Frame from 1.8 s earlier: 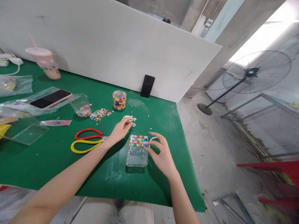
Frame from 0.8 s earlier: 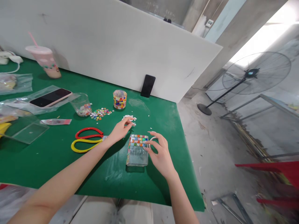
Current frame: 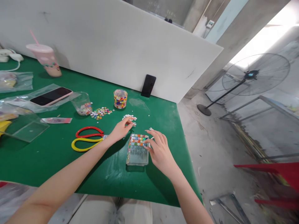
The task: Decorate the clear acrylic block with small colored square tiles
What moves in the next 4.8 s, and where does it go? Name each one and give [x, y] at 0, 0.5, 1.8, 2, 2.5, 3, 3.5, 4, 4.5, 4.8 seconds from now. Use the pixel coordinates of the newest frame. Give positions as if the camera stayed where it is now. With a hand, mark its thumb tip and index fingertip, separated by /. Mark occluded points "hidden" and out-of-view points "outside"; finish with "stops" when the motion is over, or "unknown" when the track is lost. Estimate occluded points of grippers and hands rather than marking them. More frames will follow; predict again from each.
clear acrylic block with colored tiles: [138, 150] [138, 150] [138, 152] [138, 152] [142, 155] [145, 158] [144, 159] [144, 160] [144, 160] [144, 158]
left hand: [135, 122]/[135, 120] [135, 122]/[135, 120] [142, 131]/[144, 128] [143, 132]/[144, 126] [149, 152]/[154, 133] [152, 152]/[155, 139] [152, 154]/[156, 140] [153, 157]/[158, 143] [153, 158]/[158, 144] [153, 153]/[157, 144]
right hand: [149, 145]/[144, 145] [149, 145]/[143, 144] [143, 140]/[141, 133] [151, 135]/[143, 131] [158, 135]/[153, 146] [161, 137]/[153, 146] [161, 140]/[151, 146] [158, 140]/[152, 141] stops

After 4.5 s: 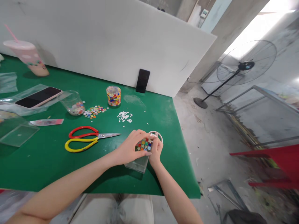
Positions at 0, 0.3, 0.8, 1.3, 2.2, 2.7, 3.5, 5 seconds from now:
clear acrylic block with colored tiles: [140, 156] [140, 154] [139, 151] [135, 151] stops
thin white tape roll: [156, 139] [156, 139] [156, 139] [156, 139] [154, 140] [154, 140] [157, 135] [160, 129]
left hand: [149, 153]/[153, 139] [149, 149]/[152, 139] [136, 122]/[139, 131] [130, 114]/[128, 112] [96, 118]/[91, 114] [102, 117]/[100, 113] [134, 136]/[136, 137] [142, 133]/[149, 130]
right hand: [152, 135]/[147, 137] [153, 134]/[147, 137] [150, 132]/[147, 132] [144, 133]/[144, 130] [155, 144]/[153, 145] [155, 144]/[155, 142] [158, 140]/[155, 142] unknown

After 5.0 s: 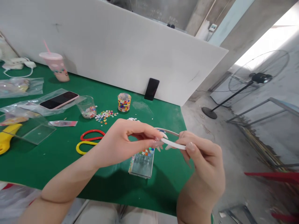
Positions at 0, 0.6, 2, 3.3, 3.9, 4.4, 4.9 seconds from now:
left hand: [157, 142]/[165, 141] [155, 135]/[165, 127] [156, 142]/[162, 140] [158, 139]/[160, 139] [157, 141]/[158, 140] [158, 142]/[159, 142] [161, 136]/[162, 136]

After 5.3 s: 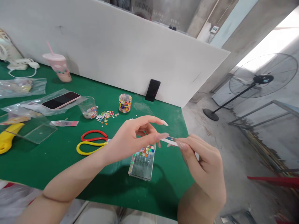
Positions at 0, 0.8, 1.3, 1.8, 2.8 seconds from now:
thin white tape roll: [174, 142] [175, 145] [175, 147] [176, 148] [175, 149]
left hand: [166, 136]/[166, 128] [162, 146]/[163, 146] [157, 150]/[160, 149] [156, 150]/[159, 148] [160, 157]/[164, 153]
right hand: [179, 142]/[173, 150] [181, 145]/[174, 155] [180, 149]/[175, 156] [180, 152]/[174, 157] [185, 158]/[175, 159]

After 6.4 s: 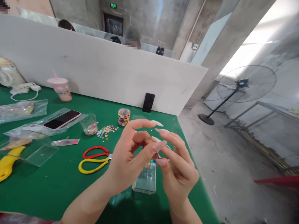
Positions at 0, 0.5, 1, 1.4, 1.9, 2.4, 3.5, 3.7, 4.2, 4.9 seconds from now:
small pink square tile: hidden hidden [174, 148] [176, 150] [173, 154] [167, 149] [170, 154] stops
left hand: [160, 141]/[156, 126] [162, 142]/[160, 129] [162, 154]/[168, 159] [161, 155]/[166, 167] [164, 157]/[167, 171] [157, 154]/[160, 169] [156, 164]/[160, 175] [160, 166]/[160, 175] [156, 160]/[158, 173] [157, 158]/[159, 171]
right hand: [159, 156]/[159, 144] [164, 147]/[156, 146] [173, 149]/[173, 149] [174, 150]/[176, 150] [172, 154]/[172, 153] [173, 146]/[165, 148] [169, 148]/[171, 171] [171, 147]/[171, 170] [170, 147]/[171, 171] [171, 146]/[174, 170]

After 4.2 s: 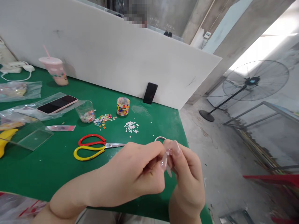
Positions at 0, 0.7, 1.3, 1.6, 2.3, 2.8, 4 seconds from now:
small pink square tile: [169, 151] [170, 151] [174, 148] [163, 154] [151, 161] [150, 161] [150, 158]
left hand: [154, 158]/[155, 173] [155, 155]/[157, 170] [140, 122]/[137, 127] [139, 124]/[137, 123] [140, 126]/[139, 128] [140, 127]/[140, 129] [140, 116]/[133, 126]
right hand: [172, 144]/[171, 170] [173, 143]/[174, 170] [174, 139]/[176, 167] [155, 149]/[161, 164] [148, 161]/[154, 165] [149, 161]/[154, 165] [152, 153]/[158, 166]

